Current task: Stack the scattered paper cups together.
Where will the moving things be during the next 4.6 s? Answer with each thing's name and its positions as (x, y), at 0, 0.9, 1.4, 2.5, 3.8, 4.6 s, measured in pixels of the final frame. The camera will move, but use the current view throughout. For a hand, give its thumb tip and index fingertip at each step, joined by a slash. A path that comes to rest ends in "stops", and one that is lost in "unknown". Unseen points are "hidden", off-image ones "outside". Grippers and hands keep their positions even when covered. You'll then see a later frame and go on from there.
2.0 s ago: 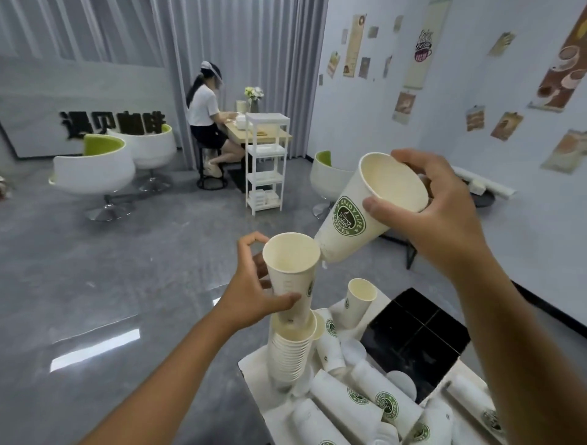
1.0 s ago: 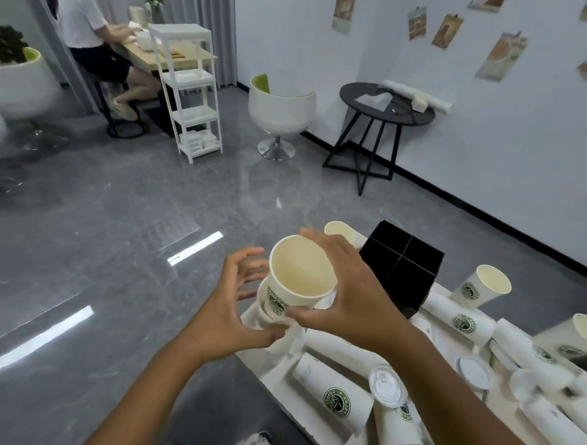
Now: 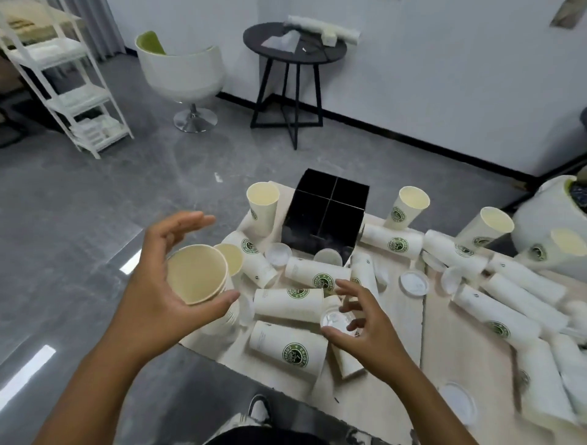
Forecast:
white paper cup with green logo: (364, 273) (373, 284) (388, 292) (367, 281) (370, 185) (211, 191)
white paper cup with green logo: (316, 276) (316, 276) (316, 276) (318, 273) (336, 193) (184, 236)
left hand: (239, 301)/(204, 217) (351, 315)/(344, 281) (346, 309)/(342, 277) (319, 283)/(312, 255) (336, 221)/(329, 178) (190, 267)/(151, 221)
right hand: (323, 333)/(336, 285) (358, 312)/(385, 293) (381, 311)/(411, 297) (377, 294)/(391, 270) (380, 213)/(403, 146) (209, 221)/(177, 116)

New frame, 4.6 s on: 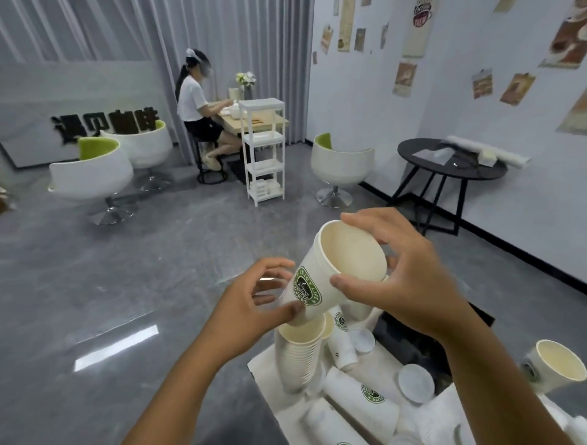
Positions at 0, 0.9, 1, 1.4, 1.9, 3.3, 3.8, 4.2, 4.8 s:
white paper cup with green logo: (338, 264) (303, 314) stops
white paper cup with green logo: outside outside outside outside outside outside outside outside (343, 277)
white paper cup with green logo: outside outside outside outside outside outside outside outside (356, 244)
left hand: (303, 309)/(293, 268) (320, 317)/(323, 270) (343, 330)/(350, 280) (479, 426)/(495, 367) outside outside outside outside (367, 313)/(332, 210)
right hand: (335, 283)/(339, 217) (336, 339)/(356, 294) (360, 349)/(384, 305) (485, 438)/(546, 404) outside outside outside outside (370, 300)/(406, 230)

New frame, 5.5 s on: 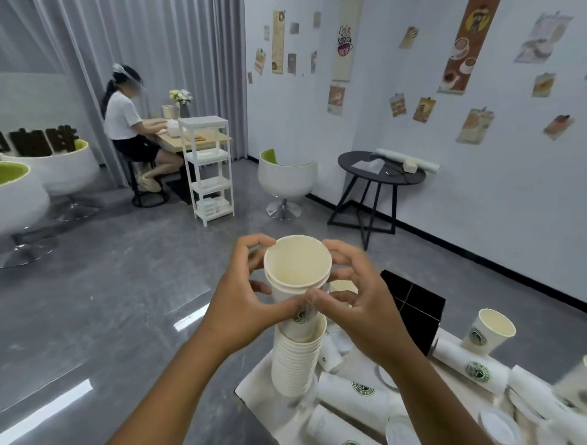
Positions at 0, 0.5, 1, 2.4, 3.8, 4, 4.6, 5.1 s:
white paper cup with green logo: (298, 266) (302, 313) stops
white paper cup with green logo: (339, 431) (339, 431) (339, 431) outside outside outside hidden hidden
left hand: (311, 300)/(275, 244) (317, 338)/(304, 276) (459, 409)/(449, 352) outside outside/(423, 440) outside/(407, 432) outside/(379, 437) outside/(283, 408)
right hand: (308, 294)/(323, 247) (335, 348)/(344, 317) outside/(481, 426) outside outside/(481, 420) outside/(445, 426) outside/(400, 430) (351, 427)/(372, 374)

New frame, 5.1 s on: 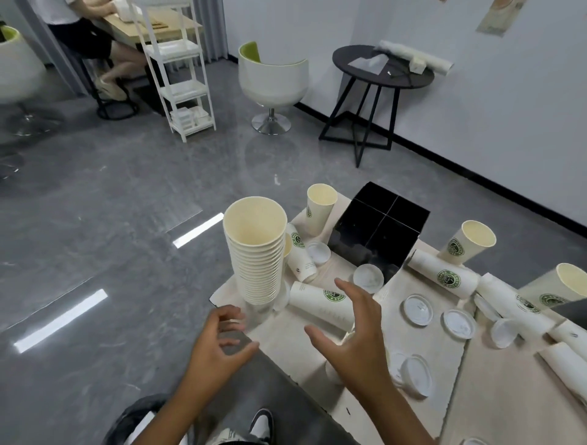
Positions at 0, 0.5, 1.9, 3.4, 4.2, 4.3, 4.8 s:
tall stack of paper cups: (257, 252) (257, 249) (447, 249) (440, 277) stops
white paper cup with green logo: (287, 244) (287, 244) (287, 244) (287, 244) (271, 248) (271, 247) (282, 244)
left hand: (260, 347)/(242, 315) (255, 295)/(235, 253) (418, 291)/(421, 243) (273, 271)/(255, 221) (278, 267)/(266, 228) (275, 267)/(267, 226) (270, 258)/(273, 223)
right hand: (305, 332)/(332, 284) (252, 292)/(275, 256) (430, 287)/(463, 264) (321, 271)/(346, 233) (305, 234)/(324, 205) (301, 234)/(320, 207) (287, 235)/(300, 216)

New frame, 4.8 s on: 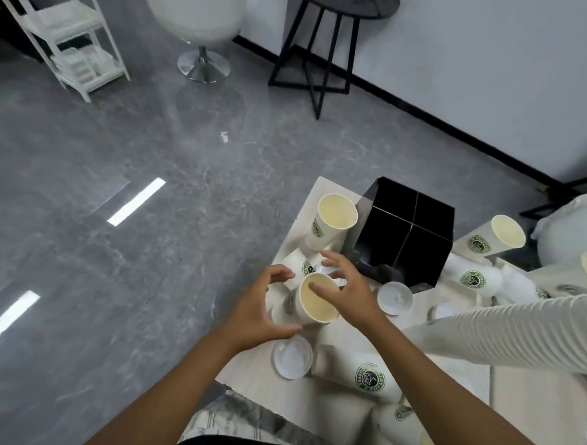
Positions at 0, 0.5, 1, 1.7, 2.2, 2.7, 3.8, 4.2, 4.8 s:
white paper cup with green logo: (307, 301) (276, 298) (255, 285) (275, 271) (298, 299) (293, 314) (300, 298) stops
white paper cup with green logo: (299, 270) (299, 270) (301, 278) (356, 234) (308, 268) (296, 302) (303, 292) stops
white paper cup with green logo: (331, 221) (331, 221) (331, 221) (331, 221) (331, 221) (331, 221) (331, 221) (332, 221) (360, 235)
left hand: (298, 329)/(289, 274) (286, 325)/(276, 272) (267, 314)/(250, 259) (286, 303)/(270, 247) (311, 323)/(300, 258) (302, 332)/(297, 266) (303, 249)/(307, 210) (326, 231)/(327, 196) (354, 282)/(346, 192)
right hand: (310, 285)/(320, 253) (329, 267)/(324, 254) (291, 300)/(298, 257) (340, 265)/(413, 188) (307, 301)/(351, 244) (300, 323)/(326, 273) (343, 252)/(364, 225) (333, 236)/(354, 211) (351, 281)/(403, 221)

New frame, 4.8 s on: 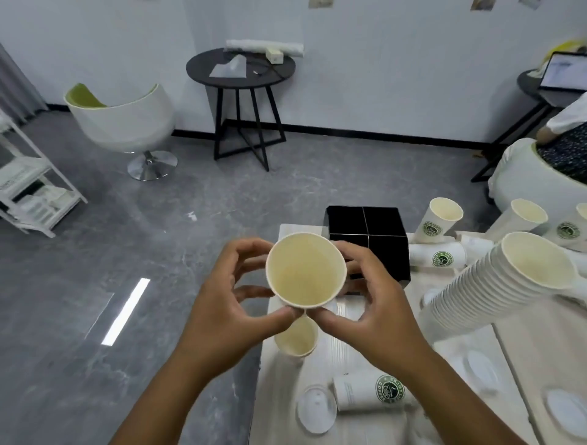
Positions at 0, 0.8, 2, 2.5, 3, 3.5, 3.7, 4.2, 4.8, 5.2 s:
white paper cup with green logo: (305, 272) (297, 333) (534, 415) (477, 416) (470, 419) (470, 419) (470, 419) (470, 419) (470, 419) hidden
white paper cup with green logo: (373, 390) (373, 390) (373, 390) (373, 390) (384, 359) (385, 362) (408, 340) outside (548, 404) (540, 415)
left hand: (301, 314)/(273, 249) (298, 362)/(283, 315) outside/(542, 406) outside/(474, 394) (407, 382)/(398, 338) (398, 392)/(396, 344) (415, 378)/(415, 325) outside outside/(547, 383) outside/(541, 388)
right hand: (306, 313)/(325, 251) (295, 362)/(310, 312) outside outside/(532, 406) (492, 423)/(515, 362) (474, 392)/(488, 349) (496, 398)/(516, 354) outside outside outside

